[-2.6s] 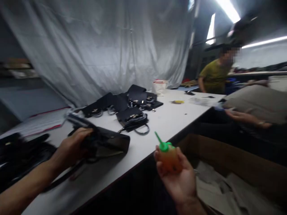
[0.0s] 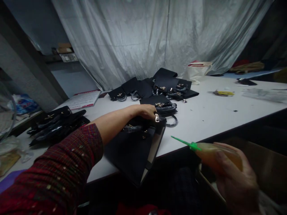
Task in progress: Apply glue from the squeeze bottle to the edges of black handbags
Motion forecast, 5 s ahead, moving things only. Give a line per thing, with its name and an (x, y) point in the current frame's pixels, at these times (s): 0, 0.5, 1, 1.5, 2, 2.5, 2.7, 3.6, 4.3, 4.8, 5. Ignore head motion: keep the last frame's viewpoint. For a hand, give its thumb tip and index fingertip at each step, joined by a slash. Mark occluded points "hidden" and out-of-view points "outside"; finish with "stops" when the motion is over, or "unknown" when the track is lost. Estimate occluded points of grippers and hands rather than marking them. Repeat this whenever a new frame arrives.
glue squeeze bottle with green nozzle: (216, 156) (199, 140) (199, 138) (201, 138) (198, 139) (195, 145) (193, 147) (191, 155) (190, 159) (184, 170) (184, 173)
black handbag with plastic-wrapped handles: (134, 146) (135, 151) (135, 154) (135, 154) (135, 155) (135, 154) (136, 154) (136, 152) (137, 150) stops
left hand: (155, 121)/(154, 120) (157, 125)/(155, 124) (159, 126)/(155, 126) (158, 126)/(157, 125) (158, 125)/(156, 125) (157, 125)/(157, 125) (157, 125)/(157, 125) (155, 124)/(156, 124) (155, 123)/(156, 123) (154, 122)/(156, 122) (153, 122)/(155, 122)
right hand: (217, 151)/(218, 145) (194, 135)/(200, 131) (194, 133)/(199, 130) (194, 134)/(200, 128) (194, 136)/(199, 131) (191, 143)/(196, 136) (190, 144)/(194, 138) (187, 152)/(191, 144) (185, 160)/(187, 150) (180, 166)/(182, 155) (180, 169)/(182, 159)

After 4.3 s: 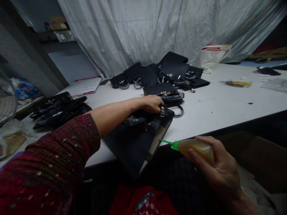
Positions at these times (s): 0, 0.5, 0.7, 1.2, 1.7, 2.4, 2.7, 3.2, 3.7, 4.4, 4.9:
glue squeeze bottle with green nozzle: (196, 150) (189, 161) (187, 164) (193, 158) (192, 163) (183, 170) (182, 167) (182, 169) (180, 168) (181, 170) (178, 177)
black handbag with plastic-wrapped handles: (138, 139) (138, 138) (137, 137) (137, 137) (136, 137) (134, 138) stops
left hand: (159, 112)/(160, 112) (158, 111)/(160, 111) (157, 110)/(159, 111) (153, 108)/(158, 109) (150, 109)/(155, 110) (146, 110)/(149, 110) (145, 109)/(149, 109) (144, 108)/(148, 109) stops
right hand: (190, 151)/(194, 142) (184, 157)/(187, 146) (184, 160)/(187, 149) (187, 157)/(192, 147) (186, 160)/(189, 149) (180, 166)/(183, 154) (179, 164)/(182, 152) (178, 165)/(181, 155) (176, 167)/(179, 154) (176, 166)/(178, 156) (173, 170)/(175, 160)

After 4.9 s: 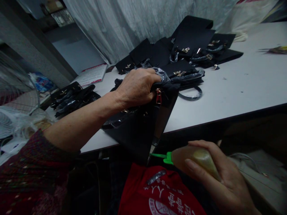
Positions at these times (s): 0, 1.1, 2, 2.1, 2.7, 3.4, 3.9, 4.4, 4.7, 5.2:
glue squeeze bottle with green nozzle: (194, 161) (202, 134) (201, 139) (202, 141) (207, 144) (206, 147) (199, 145) (205, 147) (203, 145) (200, 147)
black handbag with plastic-wrapped handles: (141, 122) (142, 116) (138, 119) (139, 121) (134, 134) (132, 139) (131, 140) (130, 141) (130, 144) (130, 145)
left hand: (155, 90)/(157, 89) (136, 101)/(143, 103) (132, 108)/(138, 109) (130, 111)/(138, 112) (119, 135)/(135, 128) (122, 144)/(134, 135) (118, 153)/(128, 138) (115, 162)/(125, 147) (114, 167)/(123, 152) (115, 168)/(123, 152)
right hand: (188, 155)/(190, 144) (199, 131)/(204, 125) (199, 133)/(201, 129) (198, 134)/(200, 130) (200, 138)/(204, 131) (199, 141)/(204, 133) (198, 141)/(200, 134) (199, 139)/(199, 135) (197, 139)/(198, 135) (196, 142)/(196, 137)

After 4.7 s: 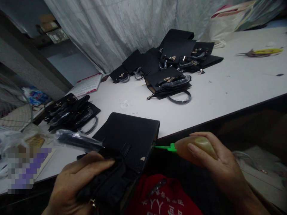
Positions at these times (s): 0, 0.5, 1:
glue squeeze bottle with green nozzle: (195, 149) (191, 152) (192, 155)
right hand: (188, 143)/(190, 139) (187, 147)/(188, 141) (186, 151)/(187, 143)

